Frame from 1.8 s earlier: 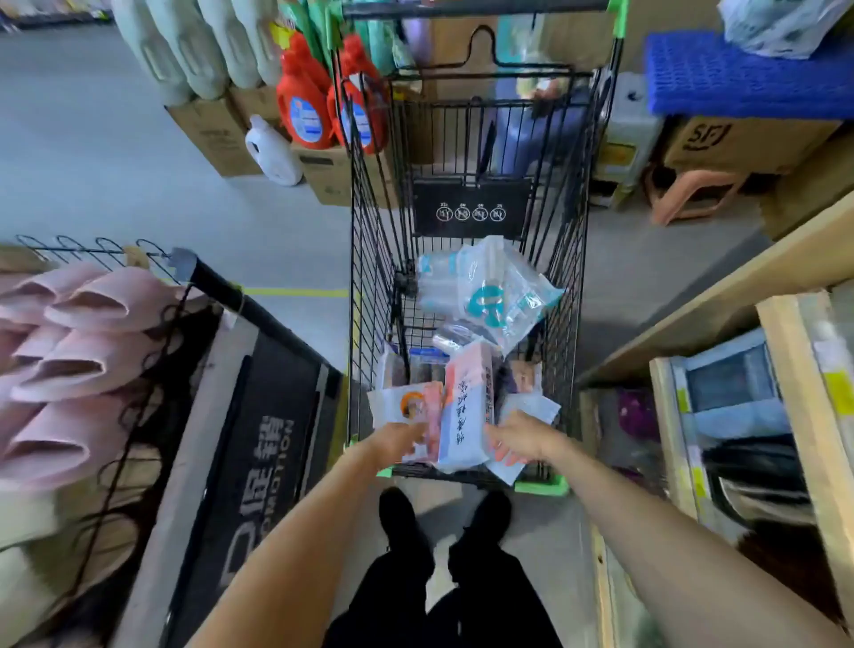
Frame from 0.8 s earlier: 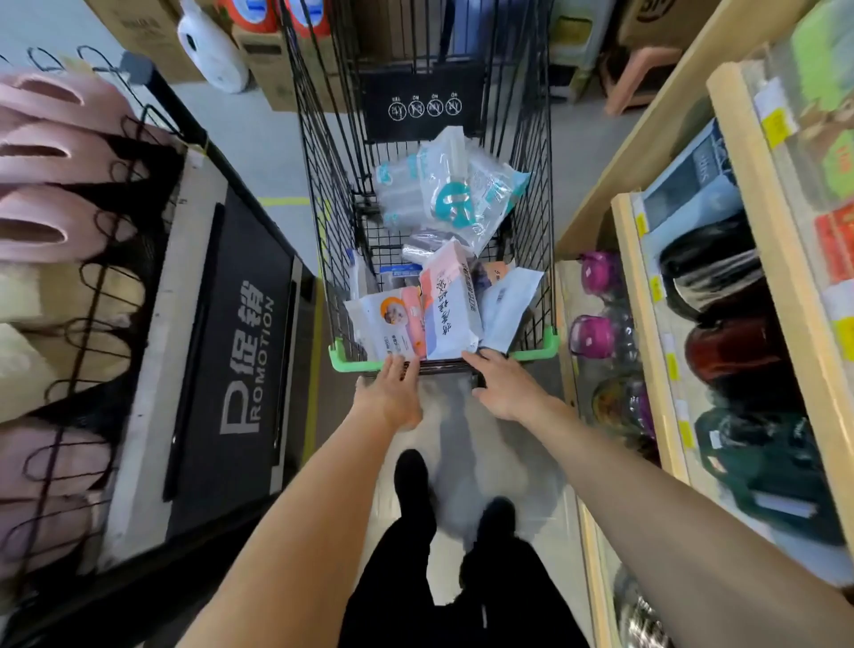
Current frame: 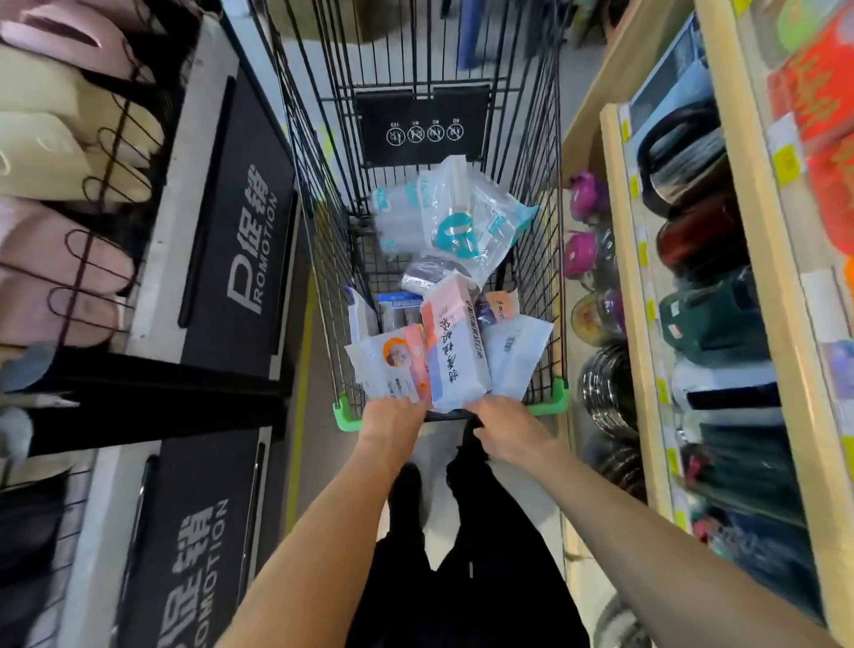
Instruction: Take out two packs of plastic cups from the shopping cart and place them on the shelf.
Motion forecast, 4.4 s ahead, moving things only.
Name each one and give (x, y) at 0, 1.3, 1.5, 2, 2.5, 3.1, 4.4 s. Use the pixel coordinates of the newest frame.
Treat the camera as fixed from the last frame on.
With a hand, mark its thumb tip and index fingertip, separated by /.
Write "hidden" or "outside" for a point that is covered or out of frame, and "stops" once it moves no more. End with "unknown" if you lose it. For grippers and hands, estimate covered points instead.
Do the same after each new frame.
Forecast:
black wire shopping cart: (434, 220) (585, 398) stops
clear and teal pack of plastic cups: (422, 214) (425, 374) (419, 378) (412, 385) (491, 602) outside outside
clear and teal pack of plastic cups: (494, 224) (486, 397) (480, 396) (496, 375) (620, 420) (566, 411) outside
left hand: (398, 423)/(419, 400) (409, 355)/(418, 316) (403, 376)/(423, 341) (397, 397)/(419, 336) (482, 517)/(525, 451) (491, 577)/(502, 493) outside
right hand: (486, 429)/(473, 413) (462, 443)/(478, 432) (452, 437)/(479, 420) (506, 406)/(517, 381) (648, 487)/(690, 451) (527, 561)/(491, 576) outside

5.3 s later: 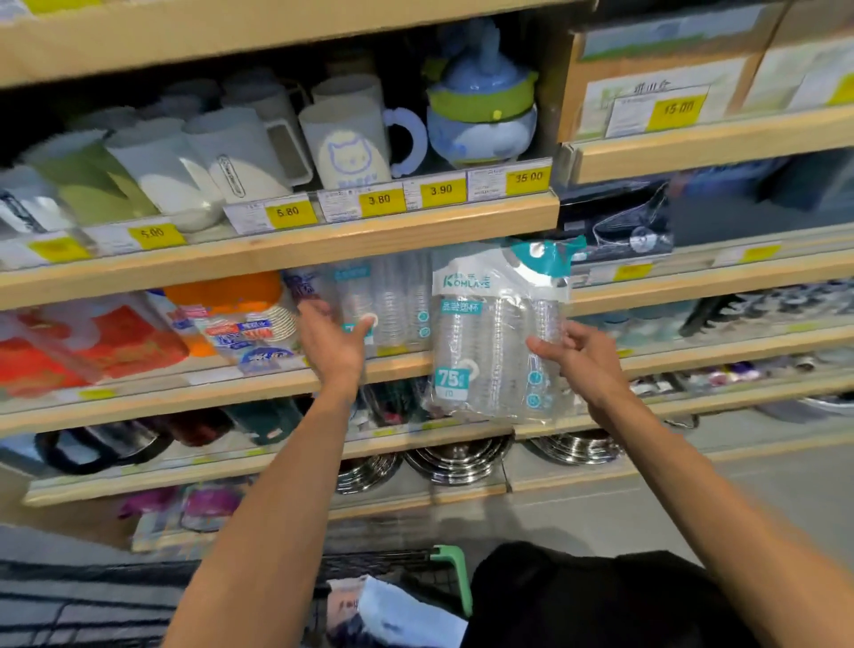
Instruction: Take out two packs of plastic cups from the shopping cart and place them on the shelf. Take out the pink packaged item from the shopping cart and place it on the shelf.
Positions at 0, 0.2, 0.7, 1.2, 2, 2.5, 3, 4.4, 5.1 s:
black wire shopping cart: (200, 601) (200, 601) (200, 601) (200, 601) (200, 601) outside outside outside outside
clear and teal pack of plastic cups: (500, 331) (479, 315) (453, 297) (470, 289) (475, 273) stops
long pink and blue garbage bag pack: outside outside outside outside outside outside outside outside (797, 336)
left hand: (373, 313)/(330, 314) (358, 319)/(336, 325) (429, 343)/(409, 323) (435, 308)/(425, 325) outside outside outside outside (836, 362)/(778, 364)
right hand: (527, 342)/(536, 343) (504, 320)/(514, 322) (505, 261)/(511, 264) (491, 343)/(476, 308) (396, 554)/(398, 544) (467, 549)/(456, 546) (626, 568)/(628, 573) outside outside

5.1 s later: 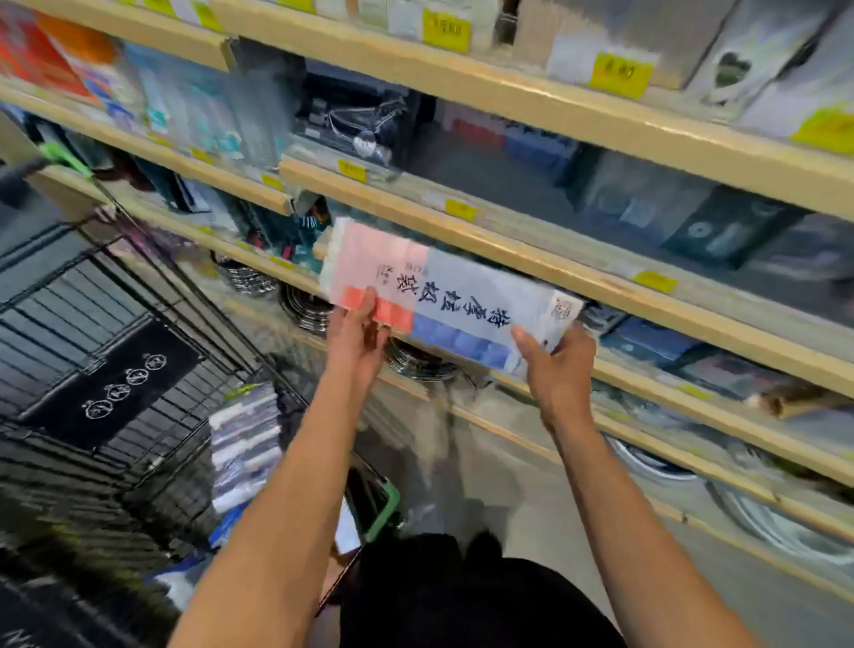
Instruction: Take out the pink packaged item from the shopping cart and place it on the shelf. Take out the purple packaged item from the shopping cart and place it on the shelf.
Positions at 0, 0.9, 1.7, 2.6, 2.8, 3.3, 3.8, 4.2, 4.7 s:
long pink and blue garbage bag pack: (447, 299) (518, 159) (506, 142) hidden hidden hidden hidden hidden hidden
blue and dark teal pack: (124, 323) (124, 323) (124, 323) (124, 323) (124, 323) (341, 473) (331, 470) stops
white and pink pouch with orange circle: (228, 570) (228, 570) (228, 570) (228, 570) (228, 570) (259, 565) (268, 540) (257, 530) (275, 513)
left hand: (375, 295)/(368, 287) (423, 151)/(405, 142) (460, 167)/(460, 171) (257, 391)/(259, 387) (230, 508)/(222, 522) (223, 584)/(216, 556) (255, 534)/(245, 529) (238, 476)/(238, 483) (237, 439)/(253, 442)
right hand: (514, 332)/(517, 325) (589, 184)/(606, 197) (542, 187)/(569, 178) (280, 344)/(289, 355) (255, 449)/(275, 458) (285, 501)/(279, 493) (289, 507)/(278, 492) (278, 499)/(279, 490) (277, 482)/(280, 477)

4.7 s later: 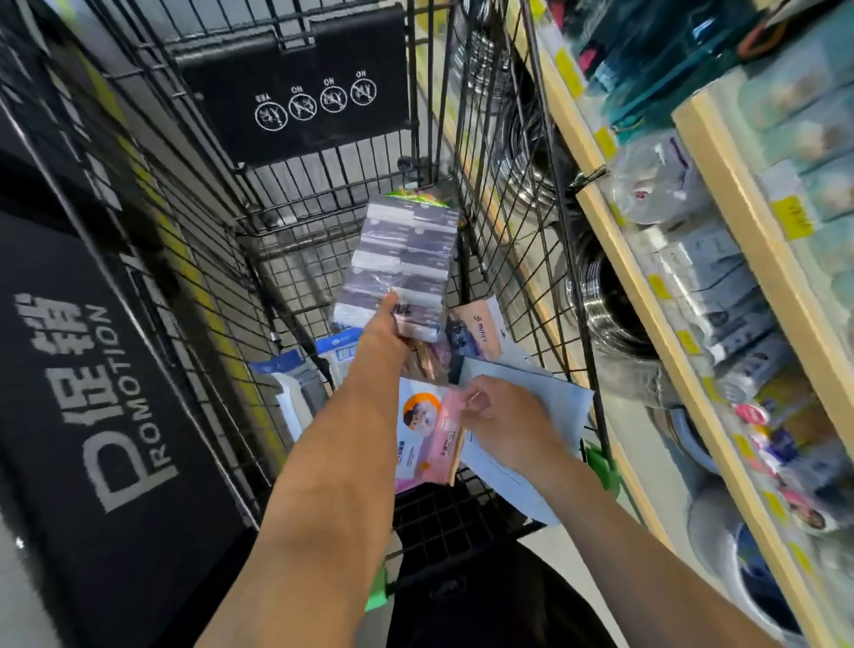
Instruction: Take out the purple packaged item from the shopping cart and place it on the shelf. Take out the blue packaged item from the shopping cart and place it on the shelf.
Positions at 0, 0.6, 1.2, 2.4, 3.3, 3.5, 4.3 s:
purple wrapped multipack: (398, 267) (395, 295) outside outside hidden hidden hidden
left hand: (404, 290)/(419, 306) (361, 346)/(350, 338) outside outside (384, 325)/(379, 327) (314, 391)/(295, 370) (342, 375)/(322, 363)
right hand: (458, 410)/(461, 401) (514, 328)/(539, 280) outside outside (551, 390)/(555, 407) (482, 407)/(486, 424) (508, 393)/(513, 358)

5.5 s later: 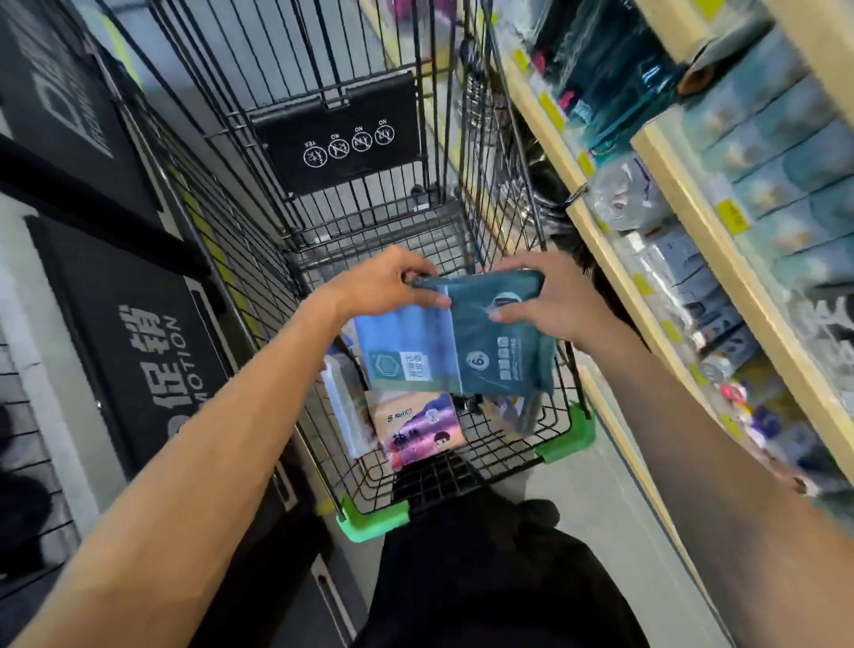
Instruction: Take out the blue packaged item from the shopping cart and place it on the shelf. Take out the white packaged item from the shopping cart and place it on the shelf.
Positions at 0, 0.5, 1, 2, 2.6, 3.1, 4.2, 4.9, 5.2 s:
black wire shopping cart: (380, 247) (380, 247) (380, 247) (380, 247) (380, 247) (395, 261) (523, 471) outside outside
blue and dark teal pack: (454, 334) (733, 402) outside outside stops
white and grey pouch with orange circle: (514, 412) (514, 412) (514, 412) (514, 412) (514, 412) (514, 412) (514, 412) outside outside
left hand: (455, 302)/(441, 295) (670, 271)/(672, 289) outside outside (694, 392)/(681, 413) (428, 518)/(423, 502) outside outside outside
right hand: (487, 323)/(488, 277) (847, 426)/outside outside outside (800, 428)/(792, 428) (542, 479)/(527, 457) outside outside outside

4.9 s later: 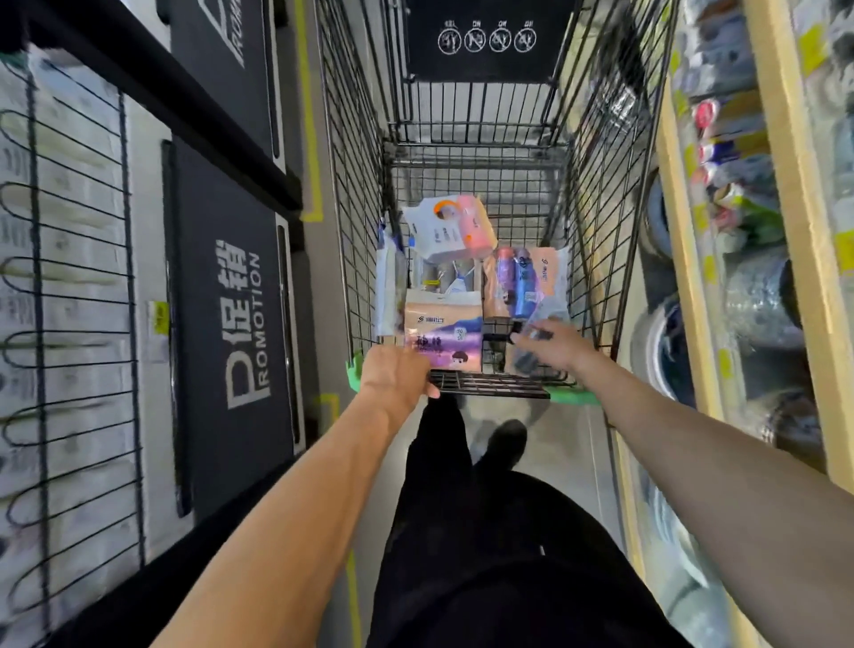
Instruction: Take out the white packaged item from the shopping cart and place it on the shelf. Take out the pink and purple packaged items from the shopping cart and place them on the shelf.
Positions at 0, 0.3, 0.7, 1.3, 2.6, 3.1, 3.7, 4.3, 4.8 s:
black wire shopping cart: (480, 180) (493, 225) (512, 242) stops
white and grey pouch with orange circle: (538, 341) (556, 370) (551, 395) (532, 409) outside outside outside outside hidden
peach and purple pouch: (444, 333) (444, 333) (469, 395) (455, 421) outside outside outside hidden hidden
left hand: (427, 383)/(409, 374) (456, 438)/(428, 410) (459, 394)/(452, 347) (454, 416)/(463, 387) outside outside outside (732, 157)/(748, 171) (486, 256)/(486, 260)
right hand: (509, 338)/(525, 327) (537, 376)/(543, 368) (566, 406)/(601, 399) (556, 425)/(559, 408) outside outside outside outside/(836, 285) (538, 341)/(530, 351)

